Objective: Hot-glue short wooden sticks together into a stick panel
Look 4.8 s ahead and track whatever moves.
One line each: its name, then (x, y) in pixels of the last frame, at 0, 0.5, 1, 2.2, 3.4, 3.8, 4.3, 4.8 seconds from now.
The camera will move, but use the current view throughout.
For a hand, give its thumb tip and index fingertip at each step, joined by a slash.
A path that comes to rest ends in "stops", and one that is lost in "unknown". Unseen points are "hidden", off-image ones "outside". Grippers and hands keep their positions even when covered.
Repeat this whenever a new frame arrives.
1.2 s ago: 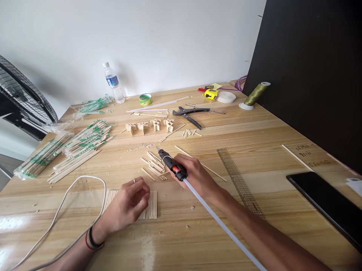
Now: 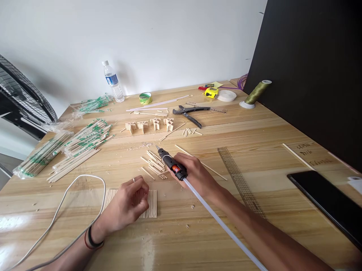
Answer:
right hand: (173, 168)/(176, 174) (173, 168)/(176, 174) (173, 168)/(176, 174) (175, 171)/(176, 175) (175, 174)/(174, 177) stops

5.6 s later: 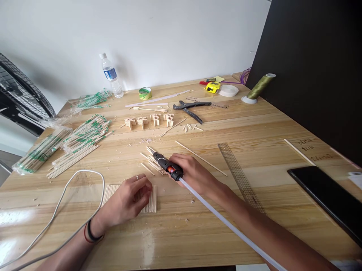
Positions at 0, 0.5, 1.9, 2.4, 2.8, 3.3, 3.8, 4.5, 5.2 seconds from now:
left hand: (149, 189)/(149, 197) (149, 189)/(149, 196) (149, 189)/(149, 196) (149, 189)/(149, 197) (149, 189)/(148, 197) (150, 189)/(149, 198) (148, 192)/(146, 204) (148, 191)/(149, 200) (148, 189)/(150, 197)

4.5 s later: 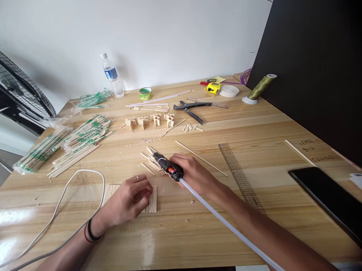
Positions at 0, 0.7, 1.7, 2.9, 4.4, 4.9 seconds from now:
black hot glue gun: (169, 166) (169, 167) (175, 164) (175, 161) stops
short wooden stick: hidden hidden (121, 185) (152, 188) (168, 231) (163, 235)
left hand: (148, 191)/(149, 200) (148, 189)/(150, 197) (131, 184)/(132, 192) (155, 193)/(160, 183) (163, 221)/(167, 229) (166, 259)/(164, 250)
right hand: (175, 171)/(174, 174) (174, 171)/(173, 174) (170, 167)/(175, 172) stops

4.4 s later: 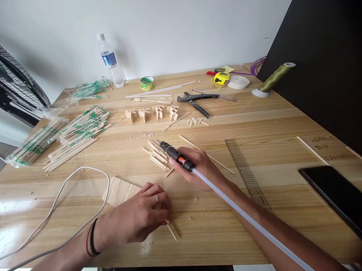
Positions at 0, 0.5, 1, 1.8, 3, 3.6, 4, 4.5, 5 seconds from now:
black hot glue gun: (177, 157) (177, 157) (178, 157) (188, 150) (184, 173) (184, 173) (185, 171) (185, 169) (186, 167)
flat panel of glued sticks: (131, 197) (131, 198) (131, 195) (129, 188) (126, 181) (127, 182) (127, 183) (128, 184) (128, 186)
short wooden stick: (171, 231) (166, 234) (161, 217) (155, 195) stops
left hand: (166, 220)/(170, 228) (169, 258)/(166, 249) (162, 222)/(158, 225) (148, 194)/(148, 177) (142, 187)/(141, 160) (143, 188)/(142, 161) (144, 189)/(144, 164) (145, 192)/(146, 166) (145, 193)/(148, 167)
right hand: (174, 160)/(177, 166) (173, 161)/(178, 166) (173, 161)/(179, 166) (177, 152)/(185, 163) (178, 187)/(185, 190) (177, 187)/(184, 190) (176, 183)/(177, 189) (177, 180)/(176, 187) (176, 176)/(189, 181)

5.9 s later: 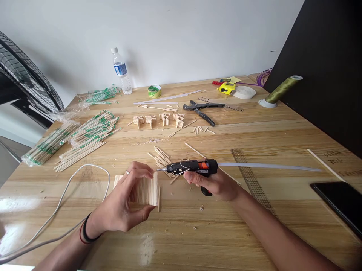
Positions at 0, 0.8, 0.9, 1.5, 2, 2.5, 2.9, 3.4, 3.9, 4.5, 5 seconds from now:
black hot glue gun: (192, 167) (250, 132) (250, 132) (243, 137) stops
flat panel of glued sticks: (136, 190) (133, 190) (132, 190) (121, 192) (124, 191) (125, 184) (126, 185) stops
short wooden stick: (159, 199) (159, 199) (159, 199) (159, 199) (159, 198) (154, 194) (155, 190) (150, 193) (153, 191) stops
left hand: (151, 202)/(155, 179) (152, 201)/(153, 177) (151, 202)/(152, 177) (141, 203)/(144, 184) (143, 204)/(146, 183) (140, 200)/(150, 182) (143, 199)/(153, 181) (140, 201)/(153, 184) (145, 199)/(156, 179) (145, 198)/(155, 180) (145, 198)/(153, 179)
right hand: (182, 173)/(193, 183) (239, 136)/(242, 131) (238, 134)/(240, 127) (167, 209)/(165, 180) (163, 200)/(159, 189) (161, 188)/(157, 190) (160, 184)/(160, 187) (158, 187)/(156, 186) (158, 194)/(152, 179) (158, 194)/(153, 181) (157, 192)/(153, 184)

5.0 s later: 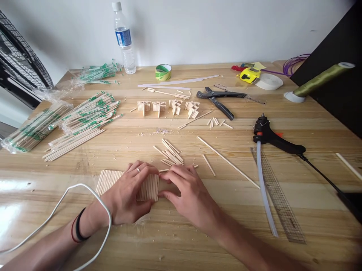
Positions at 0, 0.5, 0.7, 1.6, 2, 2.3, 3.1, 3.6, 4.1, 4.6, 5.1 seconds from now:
flat panel of glued sticks: (128, 185) (128, 185) (129, 185) (130, 191) (130, 195) (130, 196) (130, 197) (131, 198) (129, 195) stops
short wooden stick: (158, 187) (158, 188) (157, 183) (159, 188) (158, 191) (158, 193) (159, 192) (159, 195) (158, 192) stops
left hand: (149, 197)/(160, 178) (150, 197)/(161, 179) (149, 195)/(154, 177) (154, 203)/(156, 177) (153, 208)/(154, 182) (152, 209)/(154, 184) (154, 208)/(157, 180) (151, 210)/(158, 184) (153, 207)/(155, 181) stops
right hand: (162, 190)/(159, 182) (161, 192)/(159, 179) (159, 194)/(158, 174) (159, 206)/(157, 172) (157, 213)/(156, 175) (156, 215)/(156, 176) (157, 212)/(156, 175) (156, 222)/(159, 182) (158, 216)/(156, 174) (174, 183)/(175, 195) (168, 185)/(170, 193)

